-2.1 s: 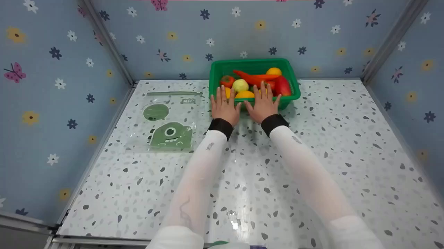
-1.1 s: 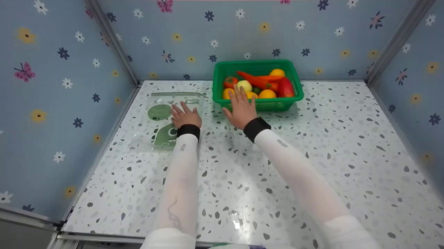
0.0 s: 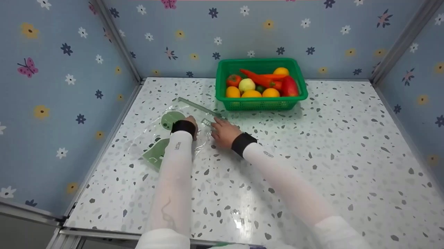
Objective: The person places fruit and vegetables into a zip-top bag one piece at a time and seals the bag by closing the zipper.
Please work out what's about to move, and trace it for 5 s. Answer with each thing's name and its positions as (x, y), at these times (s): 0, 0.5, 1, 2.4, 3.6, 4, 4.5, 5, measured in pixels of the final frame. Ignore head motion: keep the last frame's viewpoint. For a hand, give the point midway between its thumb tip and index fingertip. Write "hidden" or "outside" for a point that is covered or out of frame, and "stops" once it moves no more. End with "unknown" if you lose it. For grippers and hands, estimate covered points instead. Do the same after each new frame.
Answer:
clear zip-top bag with green monster print: (176, 135) (180, 138) (186, 141) (192, 133) (203, 127) (203, 127) (201, 127) (199, 127)
green plastic basket: (261, 84) (261, 84) (261, 84) (261, 84) (261, 82) (262, 83) (265, 94) (270, 108)
left hand: (189, 128) (200, 120) (215, 119) (213, 111) (210, 99) (207, 98) stops
right hand: (207, 125) (214, 143) (216, 160) (221, 118) (251, 95) (251, 96) (255, 109) (260, 128)

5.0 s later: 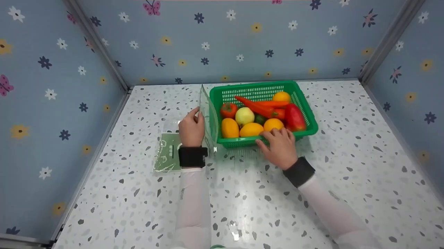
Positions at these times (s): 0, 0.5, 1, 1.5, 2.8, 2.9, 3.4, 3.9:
left hand: (195, 107) (197, 107) (197, 107) (198, 107) (203, 102) stops
right hand: (253, 135) (255, 135) (257, 104) (255, 105) (204, 119) (206, 121) (223, 89) (248, 100)

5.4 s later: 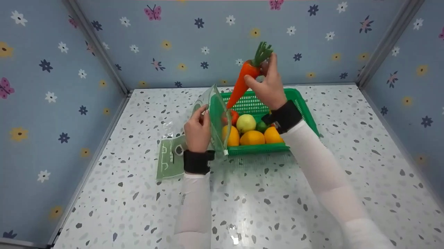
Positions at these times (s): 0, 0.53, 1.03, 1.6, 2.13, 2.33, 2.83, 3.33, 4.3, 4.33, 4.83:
carrot with green top: (245, 78) (211, 120) (185, 147) hidden hidden hidden hidden hidden hidden hidden hidden
large red pepper: (296, 124) (296, 124) (296, 124) (296, 124) (296, 124) (296, 124) (293, 131) (274, 103) (185, 148) (183, 149) (182, 140)
right hand: (247, 62) (208, 115) (204, 130) (210, 113) (260, 99) (274, 102) (280, 122) (265, 96) (201, 116) (200, 116) (201, 123)

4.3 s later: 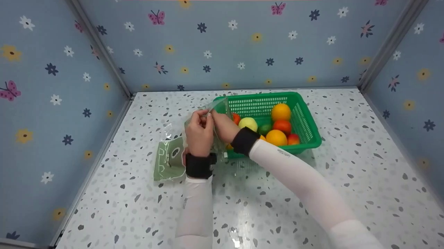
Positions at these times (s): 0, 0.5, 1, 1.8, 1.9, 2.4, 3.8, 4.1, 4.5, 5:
large red pepper: (185, 151) (184, 143) stops
pale green round fruit: (248, 125) (248, 125) (248, 125) (242, 124) (242, 124) (243, 123) (216, 128) hidden hidden hidden
right hand: (202, 119) (203, 126) (223, 104) (233, 117) (233, 119) (234, 122) (206, 126) (206, 128) (193, 126) (205, 121)

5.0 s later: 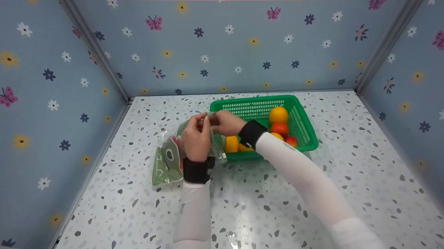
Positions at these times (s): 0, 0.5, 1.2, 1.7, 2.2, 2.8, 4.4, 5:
orange: (278, 116) hidden hidden (275, 114) (264, 102) (229, 123) (180, 149) (178, 156)
right hand: (203, 125) (233, 108) (265, 107) (267, 108) (255, 97) (219, 118) (196, 133) (218, 121)

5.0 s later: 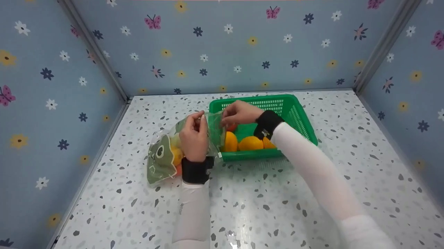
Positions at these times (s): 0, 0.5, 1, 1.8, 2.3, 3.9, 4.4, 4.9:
red tomato: (230, 125) (230, 125) (229, 124) (238, 118) (235, 111) (181, 143) (179, 149) (177, 160)
right hand: (217, 121) (229, 108) (222, 121) (229, 117) (223, 112) (213, 137) unknown

